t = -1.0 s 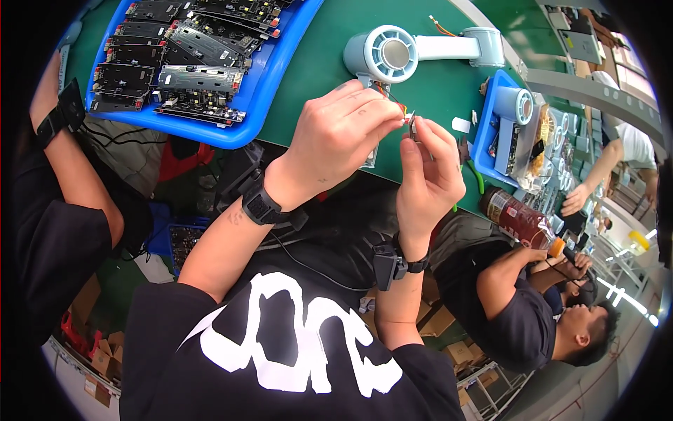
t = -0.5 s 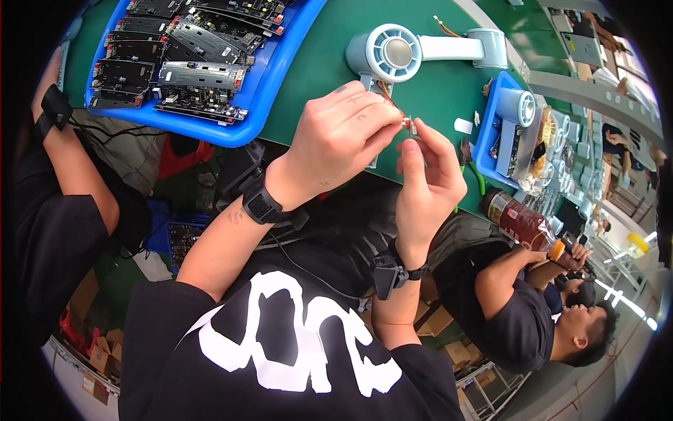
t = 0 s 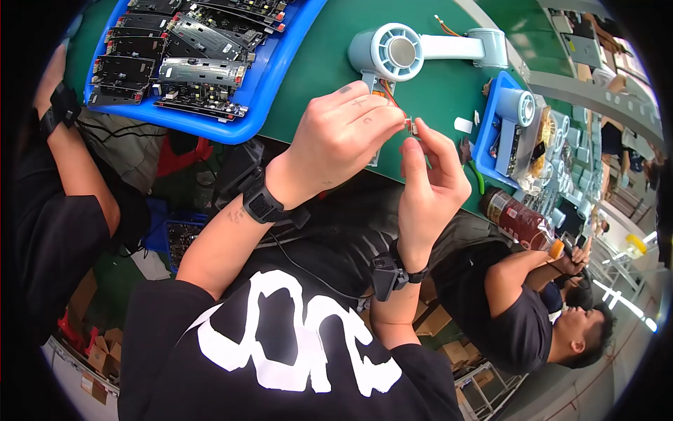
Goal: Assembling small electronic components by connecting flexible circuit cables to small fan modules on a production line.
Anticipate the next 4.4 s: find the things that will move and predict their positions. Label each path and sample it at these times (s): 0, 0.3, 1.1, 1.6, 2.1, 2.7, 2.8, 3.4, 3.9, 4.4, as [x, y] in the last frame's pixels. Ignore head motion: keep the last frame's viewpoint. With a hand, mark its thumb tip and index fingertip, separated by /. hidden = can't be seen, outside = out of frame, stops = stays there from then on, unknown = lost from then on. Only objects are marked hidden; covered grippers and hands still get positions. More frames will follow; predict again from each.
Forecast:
narrow black circuit board: [413, 132] [418, 132] [413, 134] [417, 125] [412, 119] [412, 106] [409, 104] [397, 108] [401, 117] [406, 118]
left hand: [394, 125]/[394, 117] [396, 131]/[401, 120] [397, 129]/[399, 119] [391, 122]/[391, 104] [387, 111]/[397, 97] [382, 100]/[388, 91] [382, 97]/[387, 89] [373, 104]/[380, 91] [353, 116]/[372, 86] [361, 115]/[387, 86]
right hand: [408, 140]/[417, 120] [412, 142]/[420, 120] [407, 143]/[410, 119] [412, 140]/[416, 117] [411, 132]/[421, 113] [403, 116]/[410, 97] [401, 114]/[409, 96] [390, 110]/[402, 94] [392, 106]/[404, 89] [397, 113]/[410, 94]

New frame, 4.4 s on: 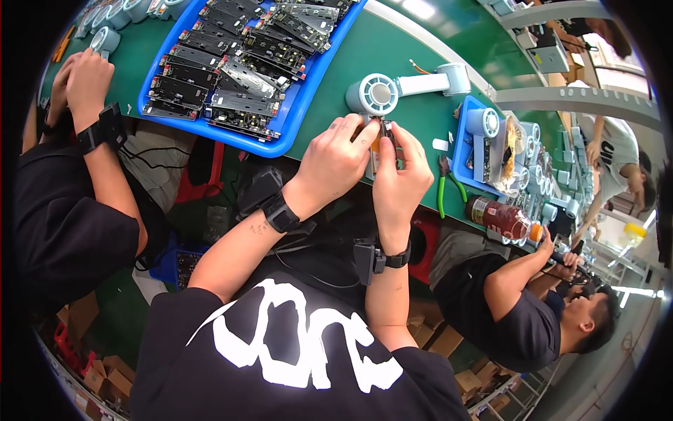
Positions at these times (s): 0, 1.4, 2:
narrow black circuit board: [392, 142] [374, 134] [365, 126]
left hand: [359, 143]/[377, 120] [336, 146]/[350, 129] [330, 136]/[340, 121]
right hand: [386, 139]/[394, 124] [368, 139]/[394, 115] [350, 134]/[386, 117]

